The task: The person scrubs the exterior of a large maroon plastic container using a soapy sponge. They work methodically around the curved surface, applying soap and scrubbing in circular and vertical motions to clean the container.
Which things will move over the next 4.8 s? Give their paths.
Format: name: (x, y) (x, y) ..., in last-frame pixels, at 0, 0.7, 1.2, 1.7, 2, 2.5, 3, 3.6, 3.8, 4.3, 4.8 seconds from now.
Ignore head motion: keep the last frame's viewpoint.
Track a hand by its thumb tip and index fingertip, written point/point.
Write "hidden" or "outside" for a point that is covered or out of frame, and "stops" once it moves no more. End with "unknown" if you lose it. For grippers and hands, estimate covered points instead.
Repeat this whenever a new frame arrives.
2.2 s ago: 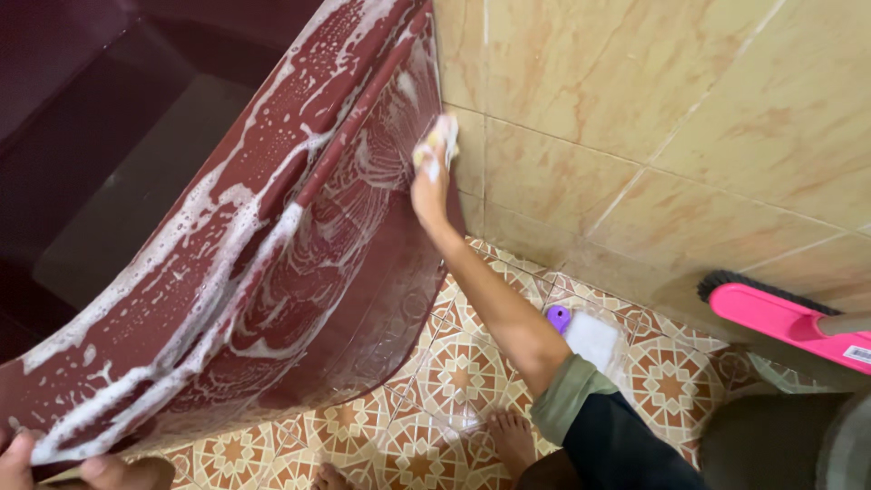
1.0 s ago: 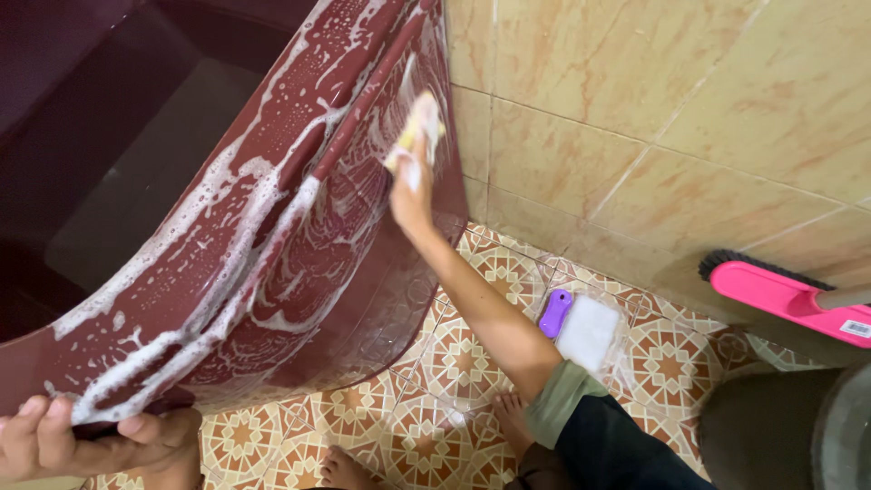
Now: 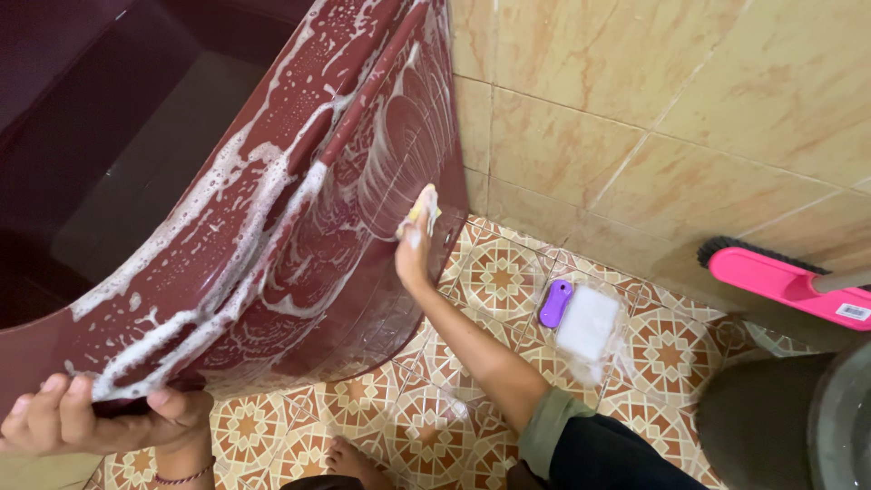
soapy yellow sponge: (421, 214) (392, 219) (389, 261) (361, 298) (310, 277) (329, 299) (352, 333) (352, 308) (294, 299) (340, 261) (372, 248)
left hand: (157, 390)/(91, 381) (161, 395)/(109, 385) (158, 394)/(109, 382) (151, 398)/(96, 381) (154, 399)/(100, 380) (120, 409)/(65, 383) (93, 436)/(71, 396) (88, 434)/(64, 393) (89, 432)/(62, 392) (93, 427)/(64, 388) (86, 433)/(61, 394)
right hand: (407, 217)/(426, 187) (377, 243)/(398, 208) (372, 276)/(389, 245) (344, 316)/(354, 285) (298, 314)/(310, 277) (311, 328)/(316, 304) (327, 353)/(334, 330) (331, 332)/(347, 297) (276, 338)/(286, 300) (324, 293)/(339, 257) (357, 260)/(373, 227)

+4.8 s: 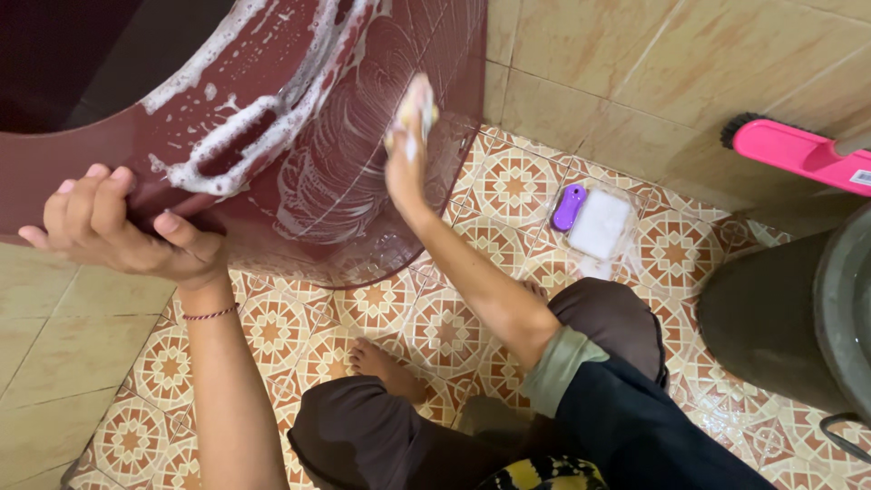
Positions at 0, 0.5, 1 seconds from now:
soapy yellow sponge: (412, 114) (425, 123) (434, 112)
left hand: (159, 211)/(128, 176) (181, 175)/(174, 153) (210, 165)/(187, 153)
right hand: (397, 124)/(413, 93) (412, 124)/(421, 101) (422, 119)/(431, 96)

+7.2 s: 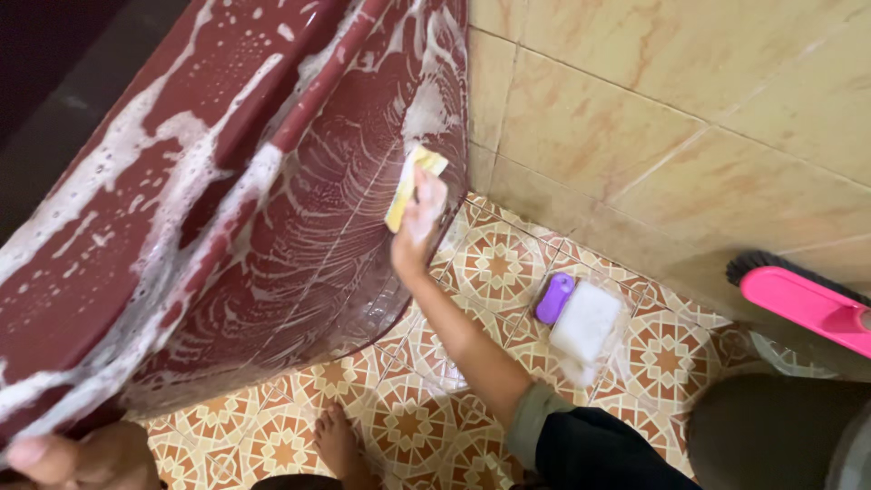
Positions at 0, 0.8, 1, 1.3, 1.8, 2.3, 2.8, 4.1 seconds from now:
soapy yellow sponge: (415, 188) (433, 222) (441, 212) (382, 208) (370, 210) (408, 249) (393, 306) (357, 311)
left hand: (47, 438)/outside (48, 453)/outside (43, 464)/outside (29, 467)/outside (54, 440)/(1, 413) (52, 449)/(19, 409) (12, 487)/outside outside
right hand: (418, 209)/(425, 183) (420, 235)/(426, 222) (426, 224)/(428, 214) (371, 245)/(378, 219) (359, 255)/(366, 219) (396, 260)/(408, 236) (388, 293)/(383, 283) (347, 339)/(336, 323)

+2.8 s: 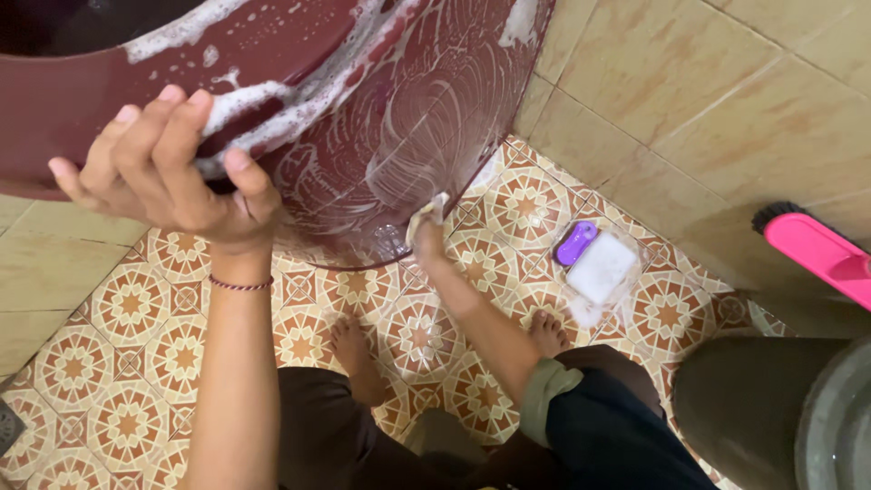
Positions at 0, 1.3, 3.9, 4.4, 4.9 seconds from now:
soapy yellow sponge: (427, 218) (418, 191) (292, 22) outside outside
left hand: (235, 144)/(211, 100) (174, 171)/(127, 120) (159, 174)/(127, 144) (162, 184)/(130, 156) (155, 160)/(116, 136)
right hand: (427, 202)/(422, 196) (399, 217)/(398, 194) (316, 32)/(314, 7) outside outside

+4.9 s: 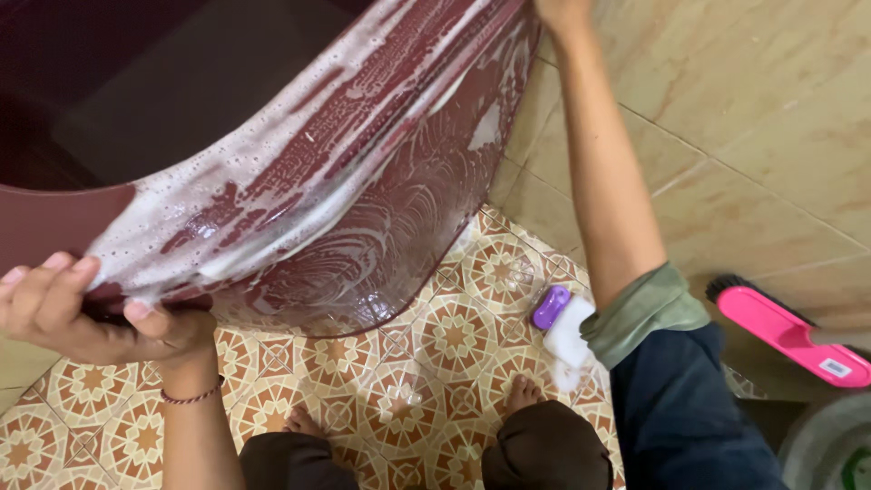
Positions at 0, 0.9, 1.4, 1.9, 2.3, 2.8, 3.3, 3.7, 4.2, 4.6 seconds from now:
soapy yellow sponge: (478, 17) (541, 15) (455, 99) (212, 255) (184, 253) (241, 216) (158, 217) (275, 253) (281, 294) (287, 268)
left hand: (138, 299)/(99, 273) (144, 309)/(116, 275) (134, 296)/(109, 256) (130, 299)/(108, 254) (120, 296)/(105, 252) (115, 294)/(101, 247) (119, 290)/(105, 247) (126, 290)/(108, 248) (119, 291)/(100, 248) (119, 290)/(100, 246)
right hand: outside (519, 26)/(533, 5) (440, 124)/(445, 79) (195, 253)/(170, 216) (187, 270)/(163, 241) (227, 247)/(204, 219) (142, 248)/(106, 206) (266, 288)/(247, 276) (265, 324)/(254, 310) (261, 313)/(258, 297)

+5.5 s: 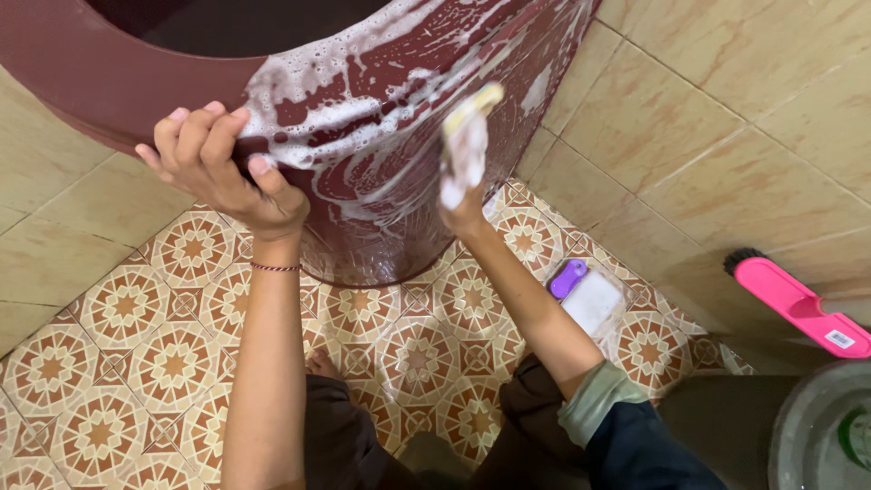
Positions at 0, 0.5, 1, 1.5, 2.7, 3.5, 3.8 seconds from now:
soapy yellow sponge: (467, 125) (487, 111) (497, 103) (494, 110) (468, 101) (524, 76) (498, 88)
left hand: (260, 153)/(245, 116) (258, 156)/(242, 117) (257, 157)/(241, 118) (254, 157)/(239, 119) (260, 159)/(238, 121) (313, 136)/(289, 104) (334, 135)/(312, 117)
right hand: (437, 164)/(442, 136) (459, 149)/(465, 107) (477, 143)/(485, 98) (487, 145)/(490, 100) (472, 145)/(461, 118) (518, 104)/(525, 57) (501, 118)/(501, 84)

